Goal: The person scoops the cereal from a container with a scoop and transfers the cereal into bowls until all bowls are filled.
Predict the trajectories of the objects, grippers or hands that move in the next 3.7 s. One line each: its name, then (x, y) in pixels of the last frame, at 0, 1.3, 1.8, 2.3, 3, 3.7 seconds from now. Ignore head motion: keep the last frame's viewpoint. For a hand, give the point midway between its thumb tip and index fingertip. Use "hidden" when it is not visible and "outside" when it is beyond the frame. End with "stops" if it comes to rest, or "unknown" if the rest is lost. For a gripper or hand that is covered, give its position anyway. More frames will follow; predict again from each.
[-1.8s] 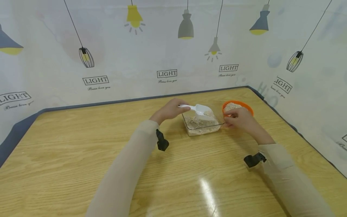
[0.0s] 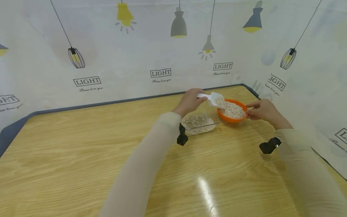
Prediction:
white plastic scoop: (215, 99) (230, 101) (229, 98) (209, 95) (191, 109) (186, 116)
left hand: (206, 98) (221, 98) (218, 95) (200, 94) (181, 105) (179, 113)

